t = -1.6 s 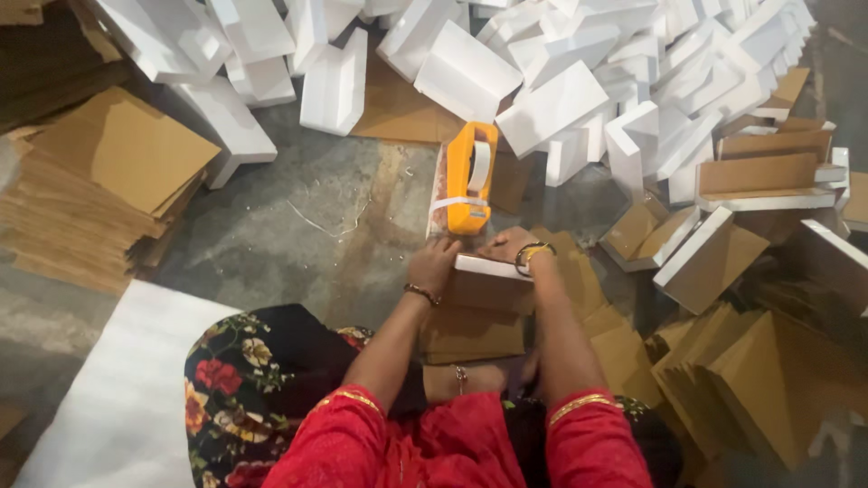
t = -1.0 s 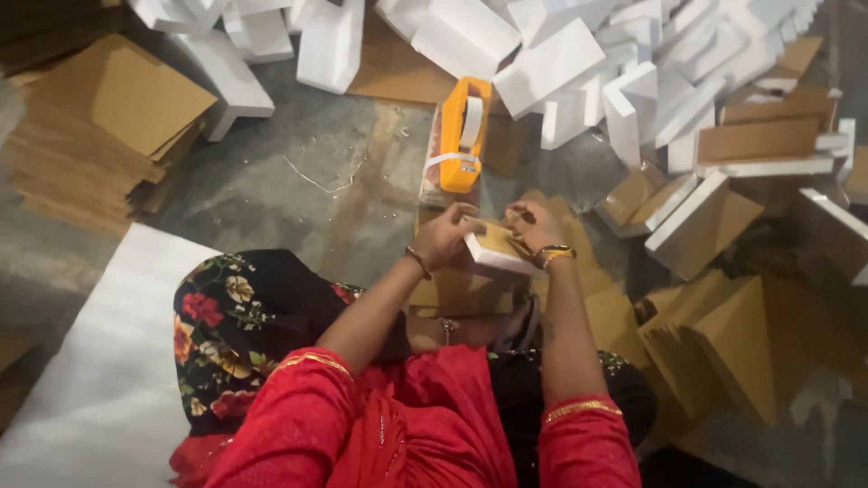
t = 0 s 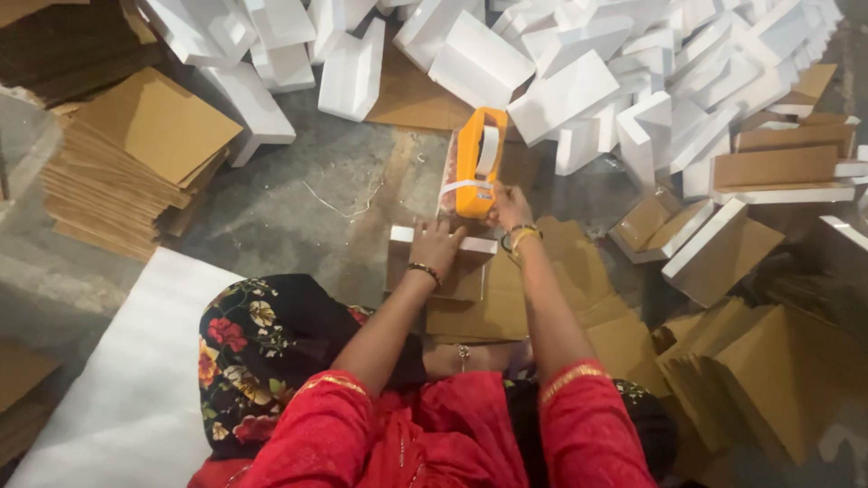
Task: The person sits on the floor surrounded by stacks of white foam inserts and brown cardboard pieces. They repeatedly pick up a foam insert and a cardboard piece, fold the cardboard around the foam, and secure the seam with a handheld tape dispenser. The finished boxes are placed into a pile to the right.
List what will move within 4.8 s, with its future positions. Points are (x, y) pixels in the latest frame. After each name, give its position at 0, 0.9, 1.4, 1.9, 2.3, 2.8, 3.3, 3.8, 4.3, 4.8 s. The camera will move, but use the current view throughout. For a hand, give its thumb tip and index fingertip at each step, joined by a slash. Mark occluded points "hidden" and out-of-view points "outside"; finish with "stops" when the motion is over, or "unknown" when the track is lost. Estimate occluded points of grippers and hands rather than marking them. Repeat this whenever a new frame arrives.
white foam corner clad in cardboard: (442, 260) (443, 264) (443, 264) (439, 261) (455, 262) (487, 250) (846, 163) hidden hidden hidden
white L-shaped foam insert: (586, 141) (586, 141) (586, 141) (586, 141) (586, 141) (586, 141) (586, 141) (582, 136) (572, 209) (488, 286)
left hand: (453, 239)/(460, 232) (455, 251)/(462, 237) (451, 240)/(460, 234) (446, 240)/(457, 232) (470, 253)/(479, 245) (460, 242)/(467, 226) (459, 274)/(455, 257) (456, 300)/(455, 258) (449, 286)/(444, 262) (431, 251)/(425, 245)
right hand: (496, 186)/(495, 196) (490, 162)/(486, 176) (477, 259)/(488, 267) (475, 217)/(478, 218) (493, 248)/(494, 249) (510, 249)/(502, 229) (657, 201)/(654, 205) (566, 166)/(559, 170) (586, 246)/(600, 256) (515, 280)/(515, 250)

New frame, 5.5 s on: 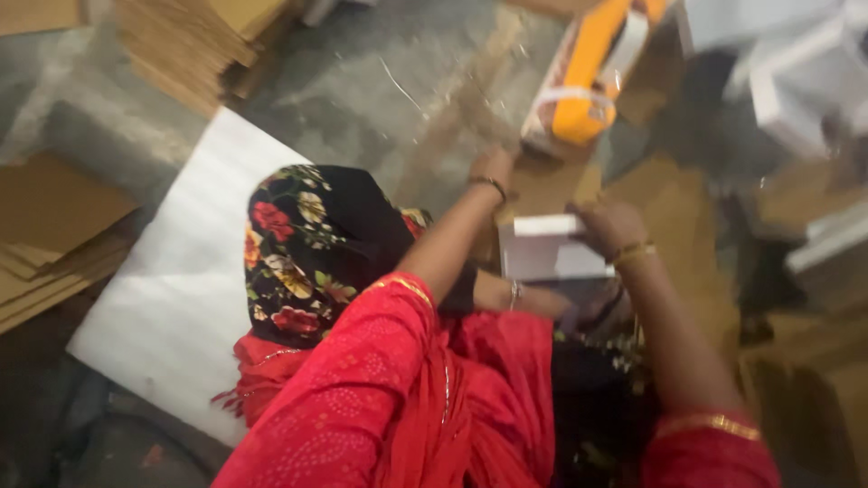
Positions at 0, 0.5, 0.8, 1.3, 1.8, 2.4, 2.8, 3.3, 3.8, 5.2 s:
white L-shaped foam insert: (553, 245) (564, 236) (555, 239) (562, 228) (562, 228) (564, 224) (564, 226) (559, 224) (559, 230) (600, 171)
brown cardboard sheet: (542, 197) (555, 194) (536, 183) (537, 179) (539, 175) (546, 178) (553, 178) (546, 175) (546, 182) hidden
brown cardboard sheet: hidden hidden hidden hidden hidden (682, 266) (683, 275) (659, 266) (635, 196) (564, 202)
left hand: (510, 194)/(513, 162) (541, 182)/(542, 170) (529, 236)/(530, 202) (518, 209)/(534, 188) (516, 211)/(533, 185) (520, 210)/(535, 188) (517, 210)/(543, 188) (517, 206)/(541, 186) (532, 211)/(532, 198) (548, 171)/(563, 132)
right hand: (572, 236)/(570, 213) (570, 228)/(578, 200) (554, 229)/(563, 188) (678, 240)/(714, 220) (744, 214)/(765, 218) (718, 246)/(733, 236) (645, 263)/(653, 256) (678, 264)/(689, 251) (636, 237)/(623, 212) (600, 202)/(616, 188)

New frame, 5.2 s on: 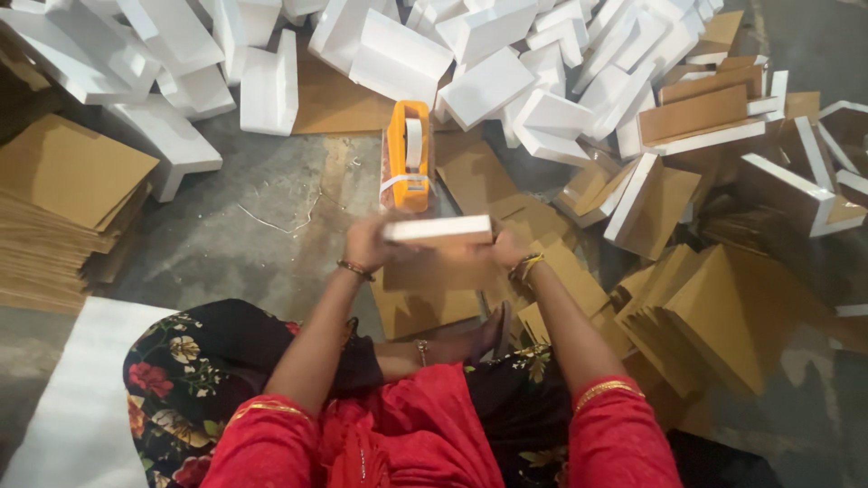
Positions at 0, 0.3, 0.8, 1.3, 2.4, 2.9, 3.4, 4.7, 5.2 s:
white L-shaped foam insert: (438, 230) (443, 227) (427, 229) (381, 248) (387, 249) (386, 246) (391, 253) (399, 258) (402, 245)
brown cardboard sheet: (437, 263) (439, 263) (421, 263) (379, 276) (391, 279) (386, 277) (392, 277) (401, 277) (400, 268)
left hand: (412, 244)/(407, 212) (412, 254)/(411, 232) (392, 256)/(394, 237) (389, 261)/(398, 223) (395, 254)/(403, 245) (392, 243)/(401, 239) (401, 253)/(411, 247) (400, 269)/(405, 250) (405, 263)/(406, 238)
right hand: (471, 251)/(480, 235) (476, 253)/(474, 241) (466, 254)/(469, 226) (423, 253)/(421, 235) (427, 266)/(438, 280) (419, 217)/(423, 220) (430, 246)/(426, 245) (428, 182)/(431, 189) (427, 257)/(447, 277)

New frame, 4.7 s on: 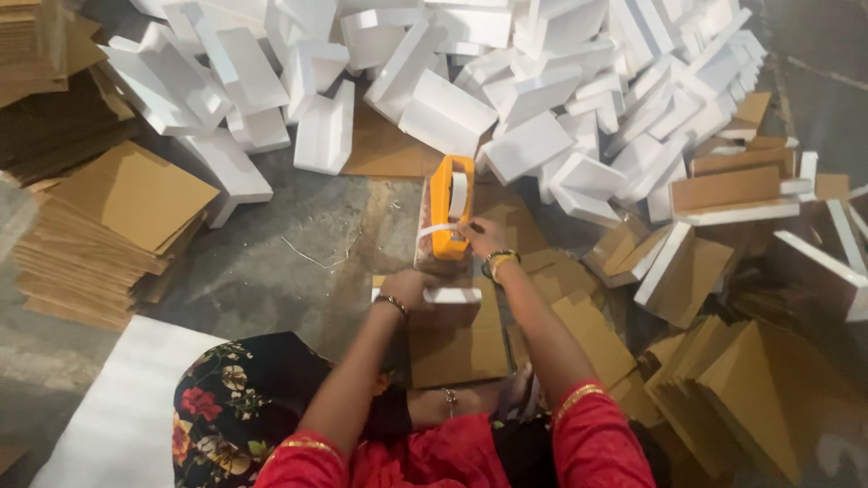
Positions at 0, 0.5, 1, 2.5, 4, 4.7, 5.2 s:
white L-shaped foam insert: (429, 296) (433, 283) (432, 278) (465, 295) (486, 288) (491, 308) (474, 229)
brown cardboard sheet: (431, 316) (432, 307) (431, 304) (468, 324) (475, 312) (489, 333) (477, 274)
left hand: (429, 307)/(435, 288) (437, 302)/(438, 276) (432, 299)/(439, 269) (423, 288)/(426, 287) (434, 287)/(444, 269) (461, 303)/(466, 279) (460, 266)/(445, 238)
right hand: (462, 222)/(463, 229) (458, 297)/(476, 318) (452, 256)/(462, 261) (477, 225)/(477, 228) (455, 264)/(465, 258) (483, 276)/(486, 273) (503, 243)/(514, 232)

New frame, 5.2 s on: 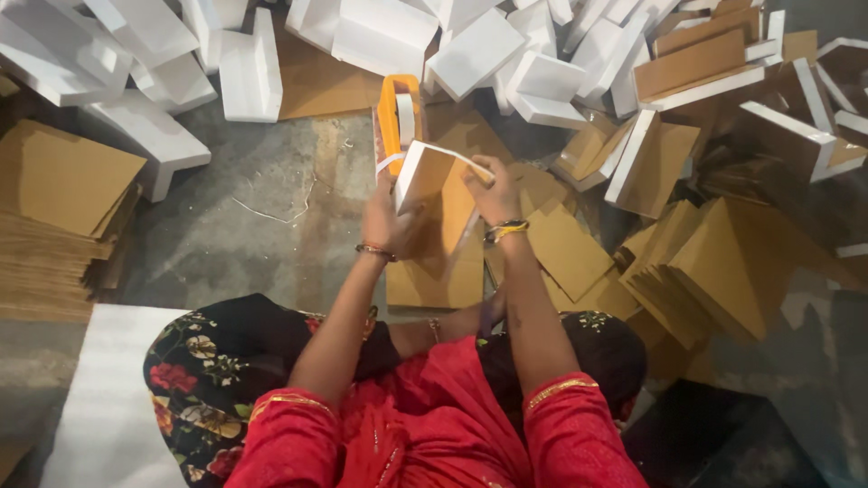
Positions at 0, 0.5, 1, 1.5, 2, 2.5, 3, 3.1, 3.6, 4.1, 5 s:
white L-shaped foam insert: (431, 163) (393, 228) (393, 223) (391, 230) (393, 225) (413, 202) hidden hidden hidden hidden hidden
brown cardboard sheet: (441, 210) (399, 259) (399, 258) (397, 266) (394, 251) (424, 236) hidden hidden hidden hidden hidden
white L-shaped foam insert: (547, 91) (547, 91) (547, 91) (547, 91) (547, 91) (547, 91) (547, 91) (547, 91) (548, 103) (434, 255) (410, 277)
brown cardboard sheet: (434, 278) (434, 278) (434, 278) (434, 278) (434, 278) (434, 278) (434, 278) (438, 257) (430, 258) (423, 297) (410, 237)
left hand: (421, 204)/(403, 177) (400, 221)/(408, 211) (406, 230)/(409, 213) (402, 223)/(412, 219) (408, 225)/(413, 215) (402, 215)/(391, 191) (422, 234)/(423, 222) (425, 250)/(424, 232) (416, 266)/(404, 222) (376, 230)/(376, 217) (371, 227)/(373, 218)
right hand: (463, 174)/(474, 161) (422, 144)/(417, 147) (437, 229)/(443, 247) (422, 207)/(426, 200) (435, 218)/(426, 216) (441, 211)/(436, 186) (558, 134)/(570, 124) (543, 129)/(555, 121) (563, 139)/(570, 131) (505, 266)/(501, 257) (414, 277)/(404, 251)

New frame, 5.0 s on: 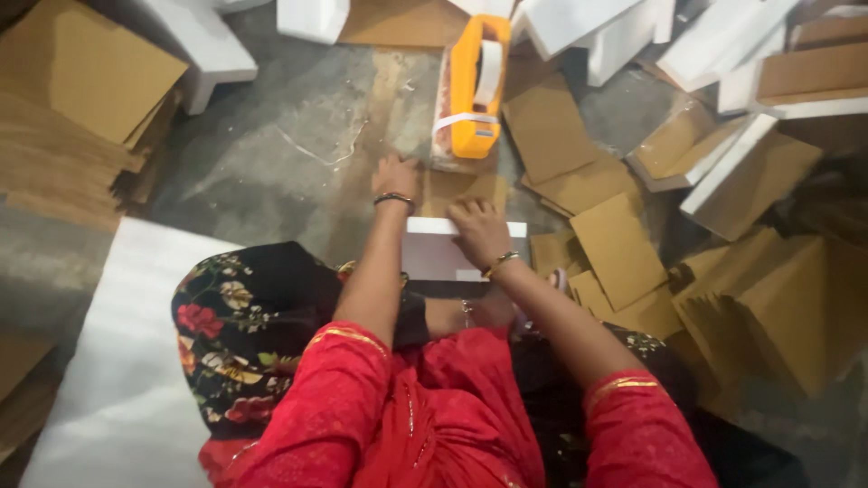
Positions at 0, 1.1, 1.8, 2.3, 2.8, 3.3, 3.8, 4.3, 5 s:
white L-shaped foam insert: (458, 248) (464, 249) (470, 231) (438, 219) (469, 221) (470, 217) (472, 204) (475, 199) (434, 195)
brown cardboard sheet: (458, 197) (461, 197) (464, 183) (455, 183) (450, 191) (451, 187) (458, 184) (461, 179) hidden
brown cardboard sheet: (617, 249) (617, 249) (613, 229) (468, 243) (453, 254) (453, 251) (458, 236) (457, 231) (428, 225)
left hand: (414, 174)/(418, 164) (431, 235)/(425, 202) (422, 221)/(433, 195) (432, 205)/(439, 196) (414, 246)/(459, 210) (435, 225)/(449, 199) (427, 210)/(435, 190) (427, 203)/(437, 189) (464, 195)/(470, 186)
right hand: (454, 241)/(450, 211) (448, 237)/(443, 184) (617, 205)/(669, 201) (479, 208)/(467, 194) (464, 233)/(459, 219) (462, 219)/(454, 200) (513, 206)/(506, 179) (508, 188)/(503, 184) (500, 126)/(508, 119)

